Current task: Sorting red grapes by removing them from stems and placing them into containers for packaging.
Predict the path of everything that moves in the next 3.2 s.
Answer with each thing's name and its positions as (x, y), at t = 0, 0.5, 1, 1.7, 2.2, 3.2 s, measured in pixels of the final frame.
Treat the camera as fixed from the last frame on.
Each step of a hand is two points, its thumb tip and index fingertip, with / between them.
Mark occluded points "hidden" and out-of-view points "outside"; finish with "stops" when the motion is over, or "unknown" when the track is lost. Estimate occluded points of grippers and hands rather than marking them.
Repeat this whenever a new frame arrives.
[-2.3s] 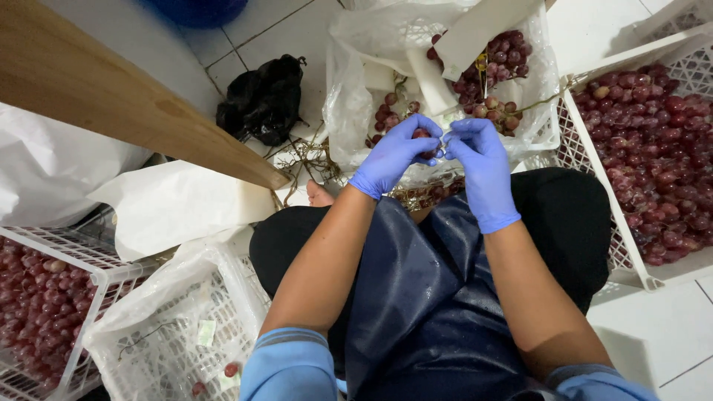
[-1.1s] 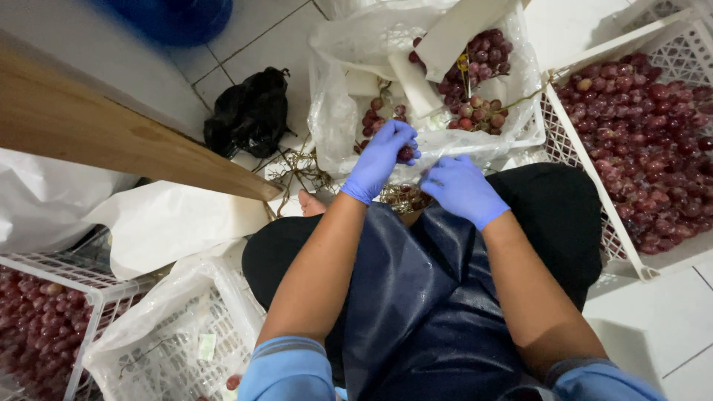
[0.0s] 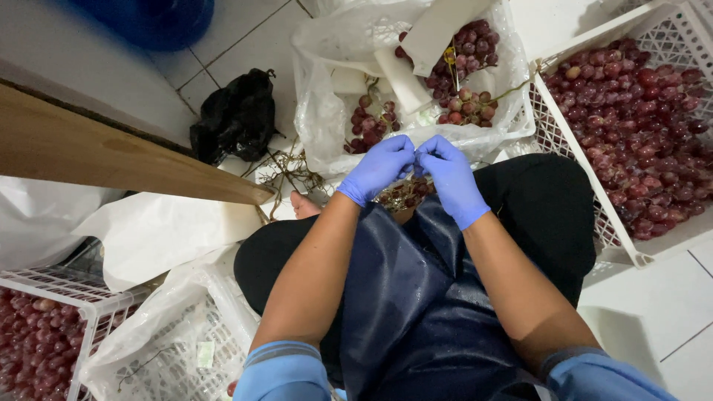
small red grape cluster: (410, 167) (391, 146) (381, 137) (397, 140) hidden hidden
left hand: (413, 157)/(411, 161) (388, 109)/(406, 134) (365, 99)/(400, 113) (382, 98)/(410, 99) (373, 99)/(401, 106) (352, 122)/(353, 123)
right hand: (420, 159)/(418, 160) (428, 144)/(427, 142) (387, 137)/(397, 122) (395, 151)/(395, 129) (645, 56)/(639, 54) (445, 219)/(461, 236)

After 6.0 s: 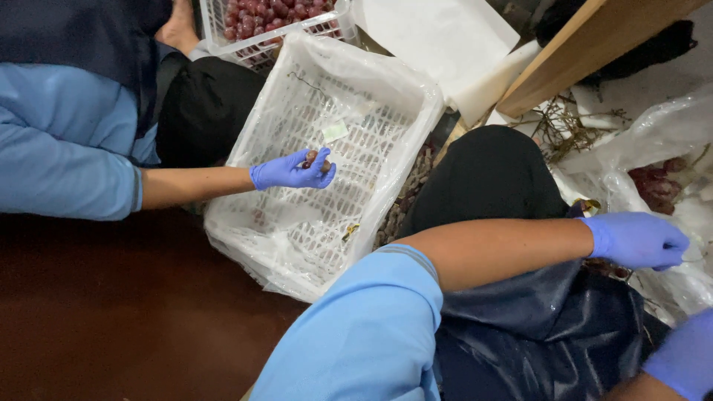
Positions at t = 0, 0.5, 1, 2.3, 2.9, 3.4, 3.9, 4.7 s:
small red grape cluster: hidden hidden hidden (664, 293) (678, 312) (711, 291) (712, 325) hidden
long-stemmed red grape bunch: (655, 187) (655, 187) (655, 187) (655, 187) (655, 187) (655, 187) (655, 187) (668, 217)
left hand: (679, 260)/(661, 267) (638, 279)/(634, 279) (640, 280)/(626, 280) (682, 292)/(668, 294) (683, 311)/(667, 317) outside outside (707, 236)/(692, 230)

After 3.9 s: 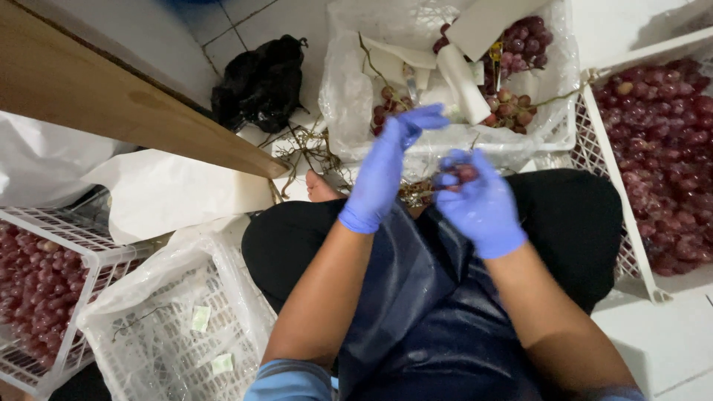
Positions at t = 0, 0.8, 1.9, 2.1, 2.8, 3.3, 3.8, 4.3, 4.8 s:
long-stemmed red grape bunch: (390, 110) (416, 116) (421, 100) (420, 98) (411, 103) (421, 111) (420, 122) (431, 104) (440, 111)
left hand: (395, 113)/(444, 122) (425, 117)/(419, 120) (430, 102)/(427, 105) (431, 102)/(429, 106) (412, 74)/(417, 89) (414, 64)/(421, 83) (428, 76)/(422, 88) (442, 73)/(437, 79) (442, 77)/(434, 85)
right hand: (485, 151)/(465, 153) (476, 116)/(472, 109) (437, 107)/(437, 101) (436, 104)/(434, 100) (518, 85)/(520, 72) (672, 112)/(676, 95) (429, 90)/(430, 83) (440, 86)/(433, 80) (454, 94)/(439, 94)

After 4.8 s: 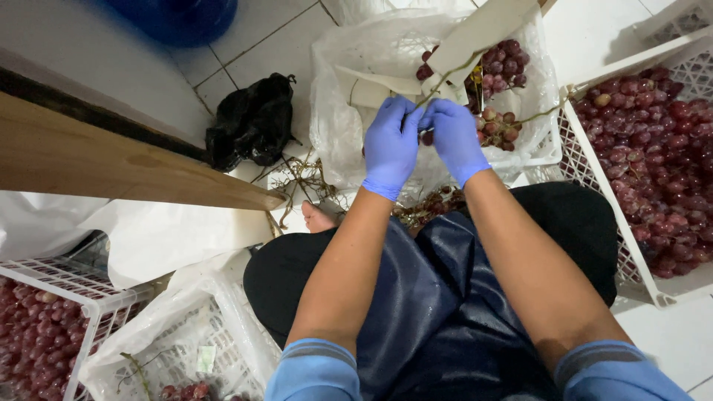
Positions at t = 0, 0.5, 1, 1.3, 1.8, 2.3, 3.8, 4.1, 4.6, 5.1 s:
long-stemmed red grape bunch: (423, 134) (416, 149) (428, 142) (434, 141) (405, 150) (408, 150) (421, 140) (419, 151) (423, 133) (411, 142)
left hand: (420, 107)/(414, 114) (432, 115)/(422, 125) (425, 123)/(413, 129) (432, 126)/(424, 135) (399, 101)/(396, 113) (392, 95)/(396, 102) (423, 121)/(420, 121) (425, 125)/(415, 127) (424, 128)/(418, 135) (418, 109)/(414, 125)
right hand: (435, 119)/(420, 120) (432, 123)/(425, 114) (435, 136)/(421, 135) (446, 138)/(431, 137) (564, 138)/(570, 109) (475, 147)/(463, 136) (449, 120)/(435, 117) (434, 133)/(431, 129) (433, 135)/(433, 132) (552, 121)/(546, 112)

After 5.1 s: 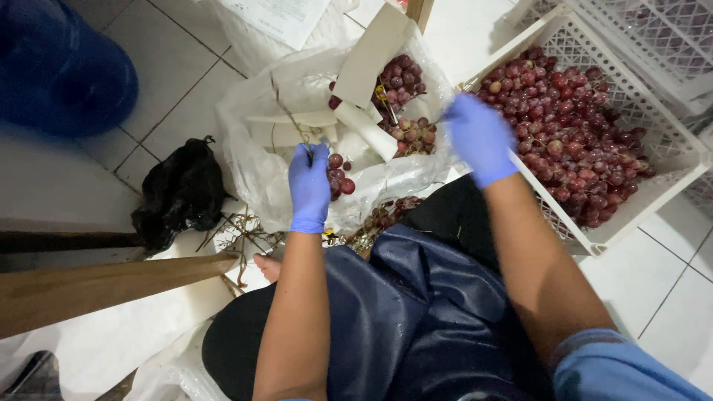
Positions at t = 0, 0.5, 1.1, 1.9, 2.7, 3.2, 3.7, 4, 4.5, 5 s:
long-stemmed red grape bunch: (336, 175) (343, 176) (351, 169) (361, 164) (341, 166) (344, 169) (350, 172) (349, 167) (344, 173) (333, 163)
left hand: (334, 144)/(336, 159) (341, 145)/(342, 154) (351, 156)/(349, 160) (362, 147)/(360, 158) (330, 144)/(332, 149) (330, 152)/(336, 147) (343, 162)/(340, 159) (339, 154)/(334, 150) (336, 156)/(331, 153) (323, 151)/(319, 151)
right hand: (455, 124)/(449, 117) (352, 161)/(348, 137) (355, 162)/(361, 160) (374, 129)/(370, 130) (353, 164)/(350, 160) (346, 152)/(350, 153) (354, 160)/(355, 158) (349, 143)/(353, 145) (347, 153)/(349, 147) (512, 86)/(508, 86)

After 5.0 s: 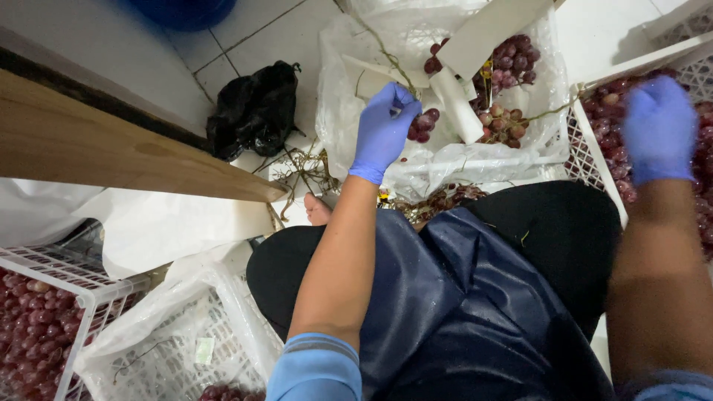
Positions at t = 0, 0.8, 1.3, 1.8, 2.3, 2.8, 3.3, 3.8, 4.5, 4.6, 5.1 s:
long-stemmed red grape bunch: (421, 125) (415, 122) (422, 120) (427, 133) (428, 154) (425, 156) (423, 160) (431, 147) (441, 154) stops
left hand: (415, 109)/(410, 108) (413, 103)/(410, 105) (424, 110)/(422, 100) (430, 109)/(429, 114) (435, 130)/(438, 131) (441, 121)/(437, 125) (439, 127)/(434, 129) (449, 137)/(439, 130) (448, 139)/(453, 144) (450, 140)/(451, 145) (446, 136)/(447, 144)
right hand: (643, 100)/(636, 99) (410, 125)/(421, 108) (435, 100)/(431, 96) (484, 79)/(471, 68) (452, 130)/(452, 128) (638, 137)/(655, 129) (438, 152)/(443, 143) (452, 139)/(457, 136) (465, 126)/(466, 116) (458, 133)/(470, 120) (487, 112)/(486, 110)

